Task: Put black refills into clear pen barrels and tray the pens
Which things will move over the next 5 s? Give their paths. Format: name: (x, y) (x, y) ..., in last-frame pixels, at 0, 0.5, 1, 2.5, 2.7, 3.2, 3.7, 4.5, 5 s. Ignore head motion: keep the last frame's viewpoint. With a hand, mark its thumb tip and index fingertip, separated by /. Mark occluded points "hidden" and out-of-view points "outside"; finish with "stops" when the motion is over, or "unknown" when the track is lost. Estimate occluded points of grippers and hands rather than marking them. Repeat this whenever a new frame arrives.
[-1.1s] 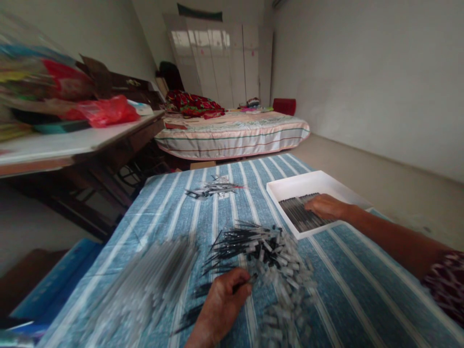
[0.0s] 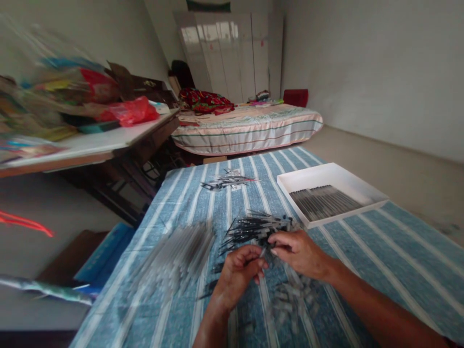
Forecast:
clear pen with black refill: (261, 254) (250, 248) (310, 191) hidden hidden hidden hidden hidden hidden
left hand: (267, 261)/(266, 257) (251, 241)/(244, 238) (251, 241)/(248, 238) (225, 248)/(227, 248) (218, 251)/(221, 247) (206, 258)/(209, 258) (213, 259)/(213, 258) (211, 256)/(216, 249) (236, 249)/(239, 236)
right hand: (275, 251)/(268, 249) (256, 270)/(258, 276) (317, 203)/(316, 208) (308, 210)/(312, 215) (281, 242)/(285, 249) (256, 264)/(261, 267) (258, 259)/(262, 263) (255, 259)/(255, 261) (270, 239)/(270, 239)

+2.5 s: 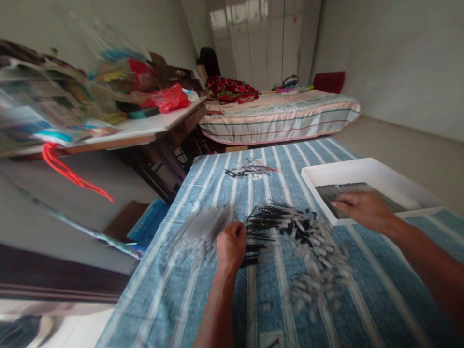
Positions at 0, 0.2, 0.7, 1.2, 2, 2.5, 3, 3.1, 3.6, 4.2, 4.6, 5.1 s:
clear pen barrel: hidden hidden hidden hidden hidden (248, 230) (259, 239) (263, 241) (263, 228) (261, 233) (264, 236) (268, 238)
left hand: (245, 229)/(247, 229) (238, 231)/(241, 228) (227, 235)/(229, 236) (233, 237)/(233, 236) (232, 234)/(236, 229) (257, 231)/(260, 220) (267, 242)/(275, 238) (270, 245)/(279, 244) (268, 233)/(272, 224) (268, 234)/(273, 224) (274, 239)/(280, 240) (278, 241)/(283, 242)
right hand: (334, 204)/(337, 210) (301, 232)/(305, 239) (273, 249)/(278, 252) (276, 244)/(279, 249) (273, 244)/(272, 246) (291, 227)/(290, 227) (298, 228)/(293, 232) (296, 229)/(293, 233) (286, 226)/(285, 226) (285, 232)/(284, 235) (280, 240)/(282, 238) (285, 236)/(283, 235)

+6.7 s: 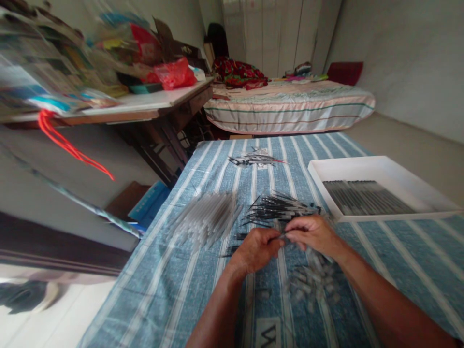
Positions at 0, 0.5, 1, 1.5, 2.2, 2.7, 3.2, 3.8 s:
clear pen barrel: (278, 238) (279, 237) (281, 237) (281, 236) (281, 236) (273, 229) (264, 228) (257, 223)
left hand: (283, 242)/(278, 256) (282, 242)/(278, 256) (284, 244)/(280, 256) (284, 244)/(280, 256) (284, 243)/(285, 250) (277, 232)/(277, 237) (270, 217)/(265, 223) (254, 209)/(252, 214)
right hand: (286, 236)/(287, 239) (285, 236)/(287, 237) (285, 233)/(292, 244) (285, 233)/(293, 245) (287, 227)/(297, 241) (295, 228)/(299, 237) (308, 249)/(306, 252) (286, 246)/(290, 244)

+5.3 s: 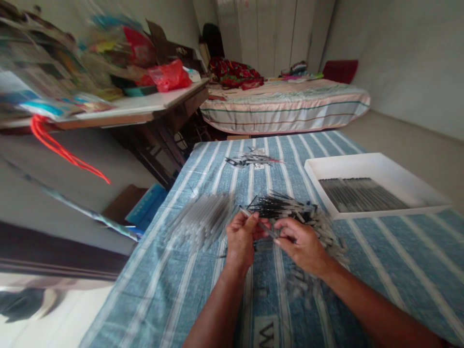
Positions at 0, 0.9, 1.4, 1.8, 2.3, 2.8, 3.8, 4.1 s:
clear pen barrel: (260, 223) (320, 194) (356, 186) (352, 188) (353, 189) hidden hidden hidden
left hand: (260, 213)/(257, 217) (272, 213)/(269, 216) (281, 224)/(279, 227) (282, 227)/(280, 231) (281, 228)/(280, 233) (280, 229)/(279, 235) (281, 232)/(280, 238) (281, 233)/(280, 240)
right hand: (277, 242)/(273, 232) (317, 201)/(310, 195) (361, 192)/(356, 187) (359, 196)/(357, 194) (358, 195)/(359, 197) (341, 174)/(336, 174) (333, 173)/(325, 175) (326, 175)/(320, 177)

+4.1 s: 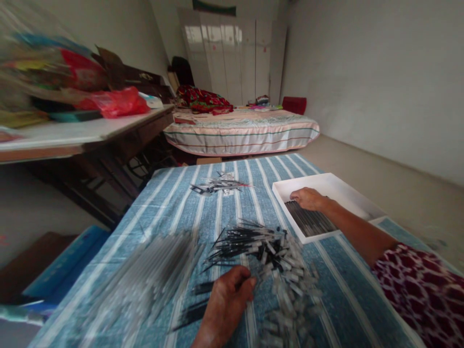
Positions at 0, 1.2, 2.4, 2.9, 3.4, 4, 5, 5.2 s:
left hand: (254, 280)/(254, 288) (256, 283)/(256, 292) (231, 273)/(232, 279) (189, 271)/(192, 273) (193, 276)/(195, 277) (192, 270)/(195, 270) (221, 265)/(225, 257) (221, 267)/(226, 261)
right hand: (295, 199)/(291, 201) (286, 200)/(282, 199) (290, 200)/(287, 196) (277, 273)/(277, 276) (280, 275)/(277, 275) unknown

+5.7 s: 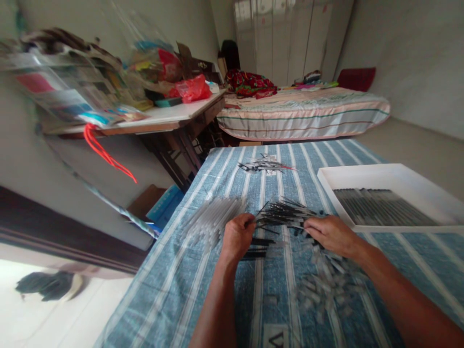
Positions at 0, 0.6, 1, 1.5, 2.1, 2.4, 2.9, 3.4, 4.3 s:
clear pen barrel: (251, 222) (252, 224) (252, 224) (264, 232) (275, 227) (279, 230) (281, 231) (283, 232) (286, 237)
left hand: (254, 224)/(258, 223) (253, 226)/(258, 222) (253, 226)/(258, 222) (265, 236)/(271, 236) (279, 233)/(281, 234) (283, 237)/(284, 238) (286, 239)/(286, 240) (288, 241)/(288, 242) (287, 246)/(287, 250)
right hand: (306, 229)/(307, 235) (307, 230)/(309, 236) (310, 230)/(310, 235) (308, 231)/(308, 236) (301, 234)/(299, 240) (294, 227)/(290, 231) (295, 222)/(290, 222) (294, 224)/(290, 224) (293, 232)/(301, 242)

